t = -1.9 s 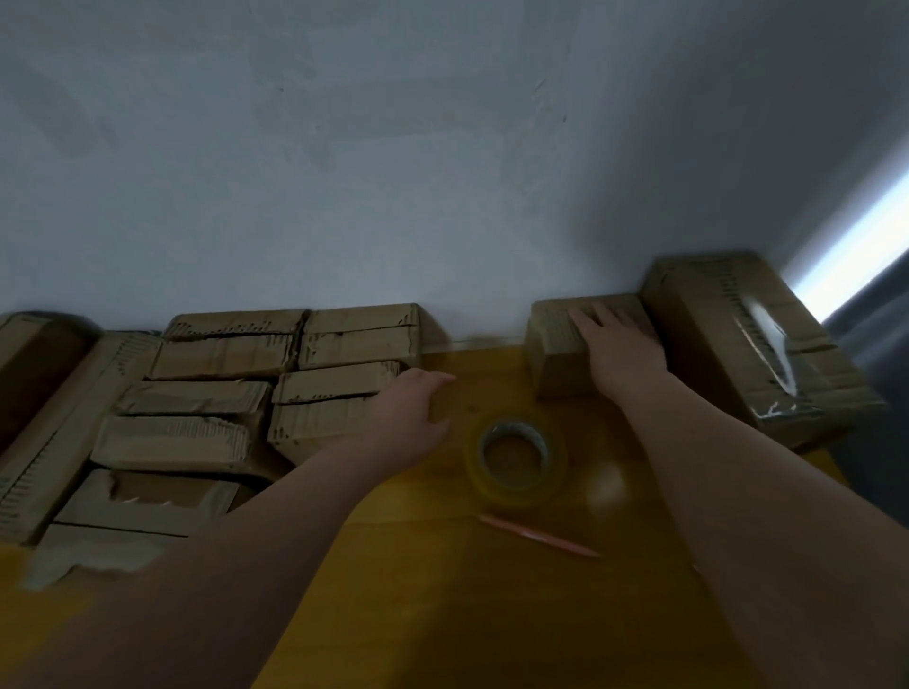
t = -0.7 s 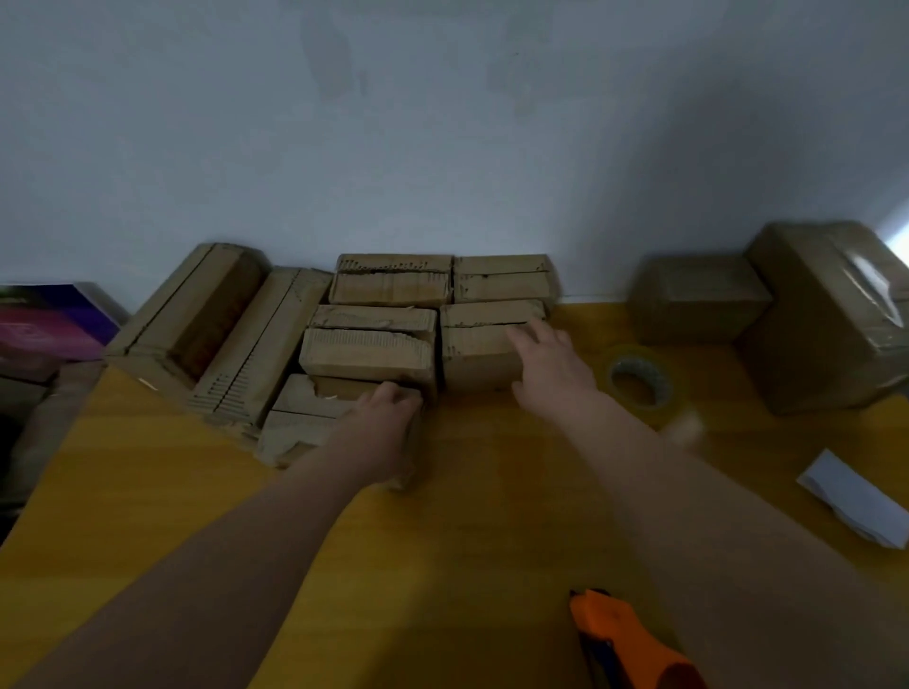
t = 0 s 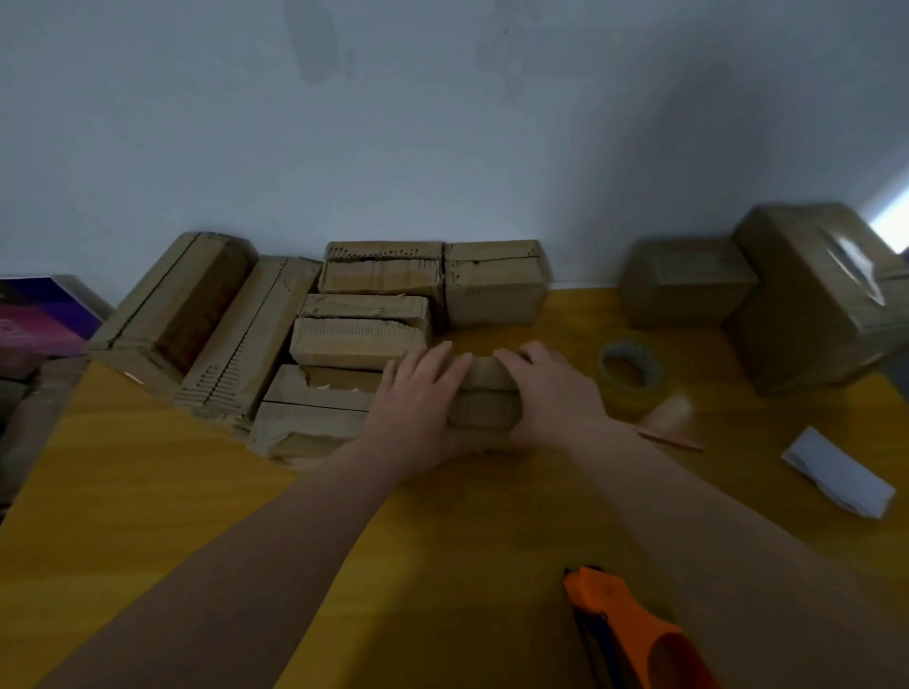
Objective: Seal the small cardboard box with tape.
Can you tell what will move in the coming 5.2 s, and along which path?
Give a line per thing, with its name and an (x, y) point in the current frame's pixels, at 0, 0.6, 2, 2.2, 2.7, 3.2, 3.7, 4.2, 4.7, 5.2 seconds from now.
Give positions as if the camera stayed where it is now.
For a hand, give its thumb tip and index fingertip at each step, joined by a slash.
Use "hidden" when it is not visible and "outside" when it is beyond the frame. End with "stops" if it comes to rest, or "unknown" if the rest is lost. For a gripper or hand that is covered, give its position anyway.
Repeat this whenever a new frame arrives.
small cardboard box: (480, 401) (493, 538) (496, 564) (493, 578) (485, 599) (476, 614) (476, 614) (476, 614) (477, 598) (490, 600)
orange and blue tape dispenser: (632, 635) (621, 673) (585, 508) (559, 522) (510, 550) (524, 561) (542, 621) (520, 598) (524, 589) (536, 596)
left hand: (476, 434)/(469, 342) (477, 567)/(498, 478) (460, 582)/(504, 519) (451, 585)/(490, 522) (451, 574)/(475, 518) (443, 485)/(452, 503) (394, 501)/(392, 508) (416, 507)/(413, 535) (423, 551)/(429, 488) (478, 611)/(498, 490)
right hand: (489, 430)/(493, 347) (585, 612)/(623, 582) (557, 529)/(638, 460) (552, 544)/(604, 458) (515, 578)/(540, 472) (538, 593)/(561, 490) (552, 641)/(537, 507) (536, 612)/(517, 494) (538, 601)/(521, 486) (551, 611)/(536, 496)

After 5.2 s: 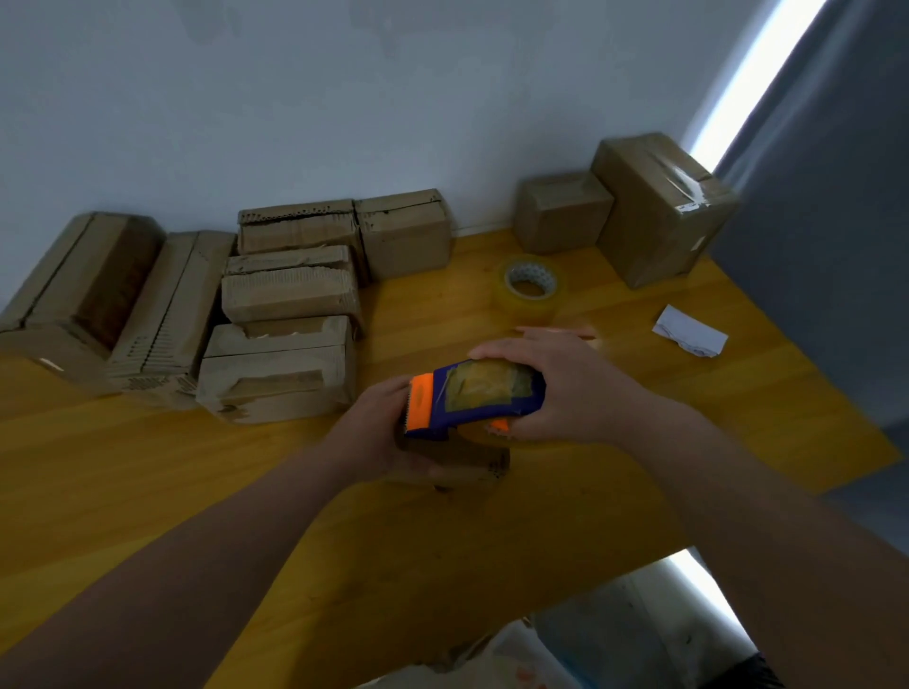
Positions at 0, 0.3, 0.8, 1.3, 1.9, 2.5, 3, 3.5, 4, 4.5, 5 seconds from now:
small cardboard box: (446, 443) (444, 444) (455, 436) (456, 432) (446, 433) (446, 433) (446, 433) (446, 433) (445, 431) (456, 435) (459, 426)
orange and blue tape dispenser: (474, 396) (483, 395) (587, 407) (547, 326) (534, 295) (531, 349) (521, 397) (521, 403) (527, 404) (534, 406) (570, 424)
left hand: (440, 471)/(439, 381) (438, 469)/(433, 379) (443, 462)/(434, 378) (440, 455)/(442, 371) (448, 357)/(481, 395) (347, 357)/(351, 367) (368, 392)/(368, 416) (378, 399)/(381, 406) (451, 443)/(400, 352) (489, 459)/(462, 377) (487, 453)/(461, 363)
right hand: (491, 424)/(465, 346) (499, 427)/(470, 354) (599, 435)/(582, 365) (573, 369)/(556, 273) (564, 332)/(563, 232) (548, 380)/(529, 296) (539, 424)/(513, 352) (531, 429)/(511, 361) (535, 431)/(517, 361) (550, 437)/(529, 364) (580, 462)/(564, 385)

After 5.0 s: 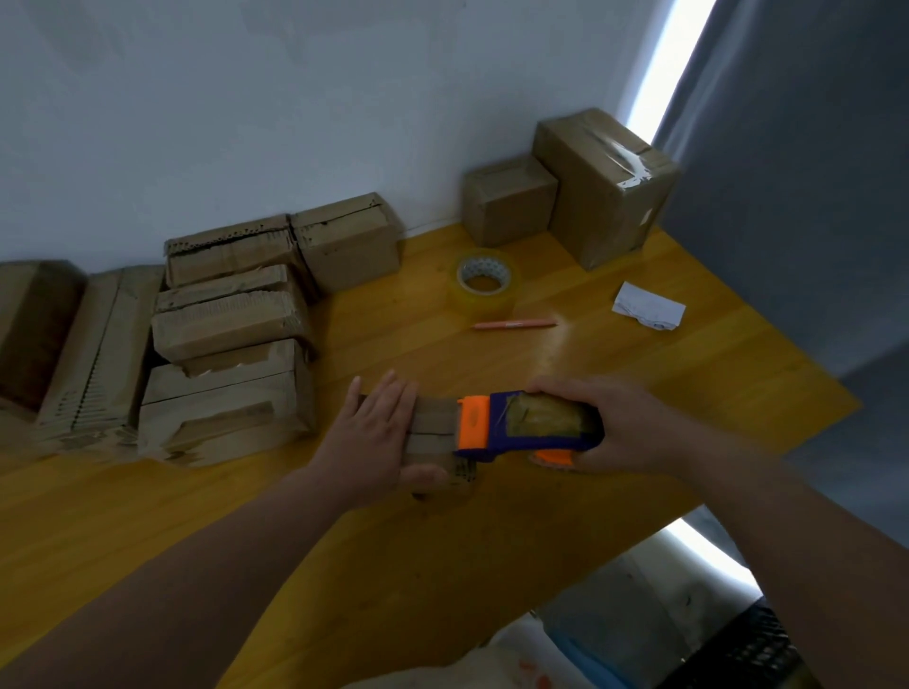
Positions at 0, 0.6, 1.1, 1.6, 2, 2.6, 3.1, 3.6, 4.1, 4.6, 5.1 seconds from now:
small cardboard box: (416, 445) (383, 431) (389, 431) (389, 431) (390, 433) (389, 433) (387, 432) (397, 411) (416, 394) stops
orange and blue tape dispenser: (530, 426) (495, 439) (547, 448) (538, 448) (554, 445) (511, 444) (528, 457) (536, 382) (549, 364) (530, 382) (513, 395)
left hand: (447, 470)/(417, 374) (458, 482)/(430, 376) (456, 477)/(429, 376) (456, 480)/(430, 377) (454, 478)/(426, 377) (456, 479)/(430, 378) (458, 480)/(434, 379) (444, 468)/(457, 393) (399, 436)/(453, 384) (418, 355)/(442, 385) (435, 383)/(440, 391)
right hand: (545, 463)/(519, 386) (509, 476)/(495, 394) (568, 490)/(540, 403) (551, 484)/(525, 404) (573, 487)/(543, 391) (500, 452)/(465, 395) (500, 448)/(488, 409) (532, 399)/(561, 344) (558, 414)/(569, 340) (555, 441)/(547, 349) (542, 455)/(533, 362)

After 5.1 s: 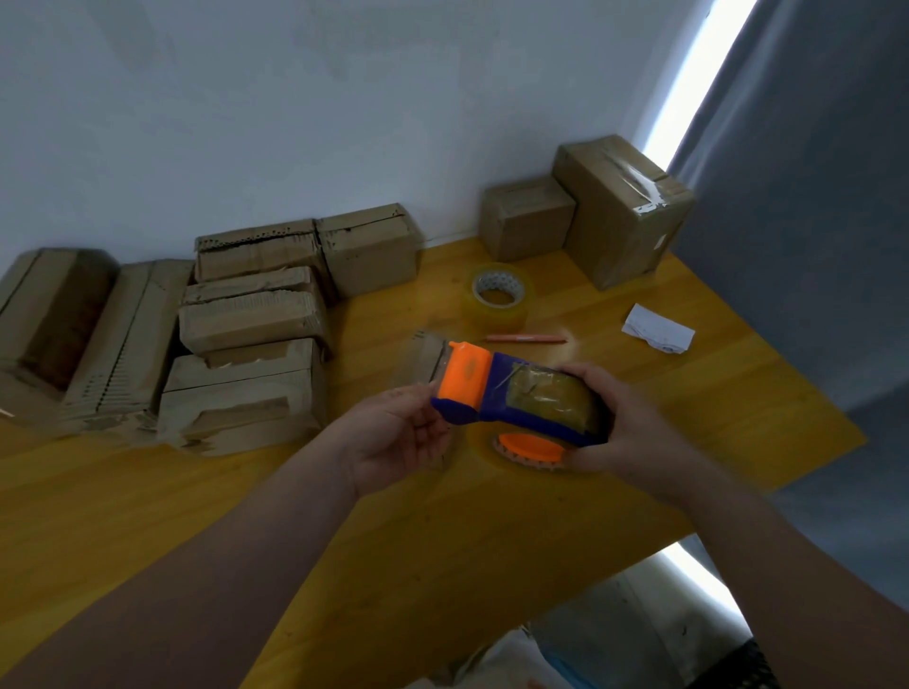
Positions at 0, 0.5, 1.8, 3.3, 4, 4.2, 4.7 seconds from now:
orange and blue tape dispenser: (524, 403) (527, 429) (506, 448) (503, 446) (538, 399) (563, 408) (581, 432)
left hand: (449, 388)/(454, 395) (391, 389)/(392, 404) (359, 401)/(375, 399) (429, 484)/(452, 396) (465, 417)/(436, 357) (468, 420)/(435, 353) (445, 430)/(418, 346)
right hand: (549, 464)/(545, 373) (549, 480)/(537, 391) (527, 497)/(514, 418) (511, 484)/(499, 431) (526, 424)/(552, 379) (548, 440)/(558, 386) (497, 414)/(507, 353)

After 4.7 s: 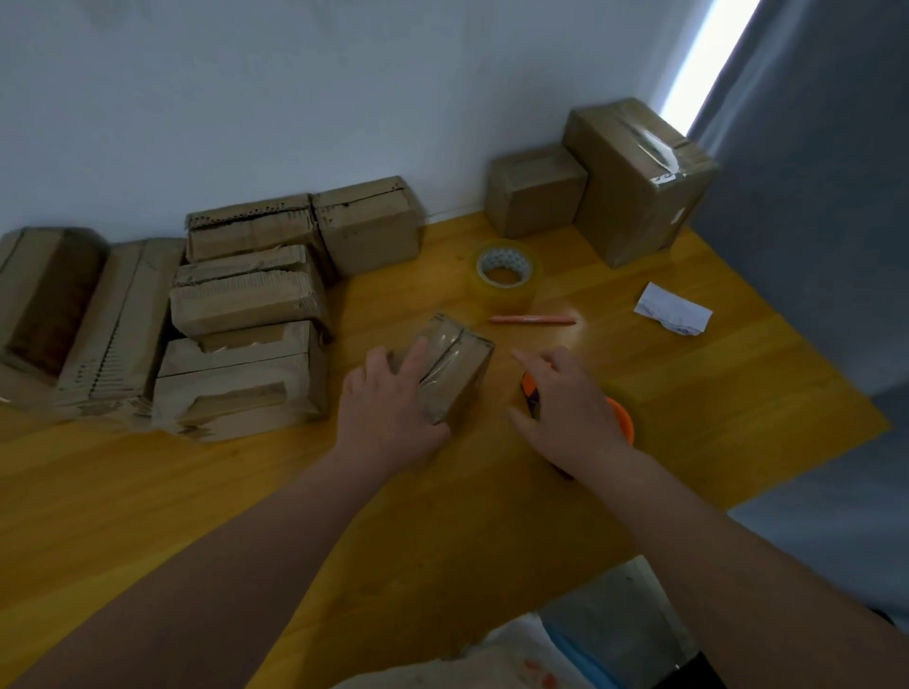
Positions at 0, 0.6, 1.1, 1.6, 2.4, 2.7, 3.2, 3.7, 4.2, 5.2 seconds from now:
small cardboard box: (439, 374) (435, 421) (445, 421) (443, 424) (453, 436) (455, 438) (454, 437) (451, 438) (452, 441) (475, 399)
left hand: (448, 419)/(420, 331) (486, 451)/(442, 348) (456, 459)/(462, 429) (460, 459)/(466, 434) (461, 421)/(461, 358) (461, 417)/(479, 372) (453, 422)/(451, 407) (444, 446)/(444, 417) (447, 448)/(445, 419) (442, 433)/(416, 328)
right hand: (502, 402)/(513, 339) (480, 422)/(458, 398) (488, 453)/(477, 412) (497, 413)/(495, 442) (495, 368)/(498, 389) (496, 369)/(496, 392) (505, 359)/(491, 389) (449, 486)/(472, 358) (462, 488)/(454, 363) (565, 443)/(566, 417)

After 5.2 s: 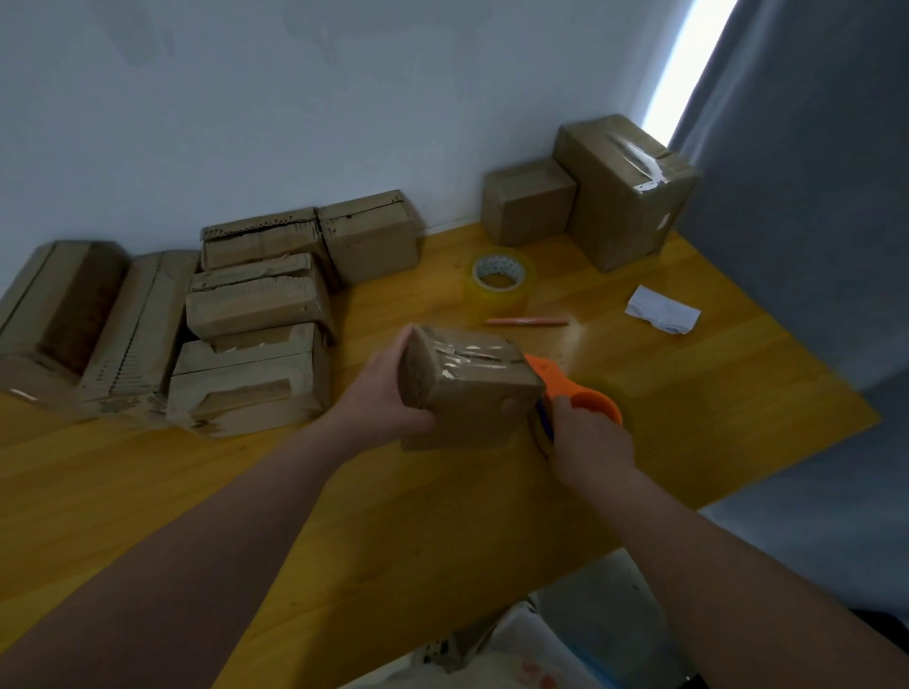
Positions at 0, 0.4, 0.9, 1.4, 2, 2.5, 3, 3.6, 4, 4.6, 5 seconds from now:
small cardboard box: (466, 388) (448, 400) (441, 394) (447, 388) (439, 387) (439, 387) (439, 387) (439, 387) (439, 387) (431, 365) (433, 363)
orange and blue tape dispenser: (571, 402) (566, 377) (559, 372) (573, 386) (520, 365) (494, 407) (545, 441) (519, 433) (515, 431) (487, 420) (505, 403)
left hand: (435, 420)/(410, 323) (387, 387)/(400, 338) (479, 433)/(452, 359) (431, 420)/(481, 377) (434, 330)/(455, 364) (426, 380)/(426, 390) (387, 392)/(380, 422) (390, 400)/(389, 425) (381, 390)/(379, 397) (420, 451)/(444, 377) (426, 457)/(449, 376)
right hand: (555, 432)/(556, 408) (568, 406)/(555, 373) (541, 412)/(573, 364) (573, 416)/(605, 382) (545, 418)/(555, 342) (517, 445)/(519, 358) (556, 477)/(546, 394) (535, 482)/(528, 404) (531, 481)/(527, 404) (503, 470)/(511, 398) (514, 458)/(522, 380)

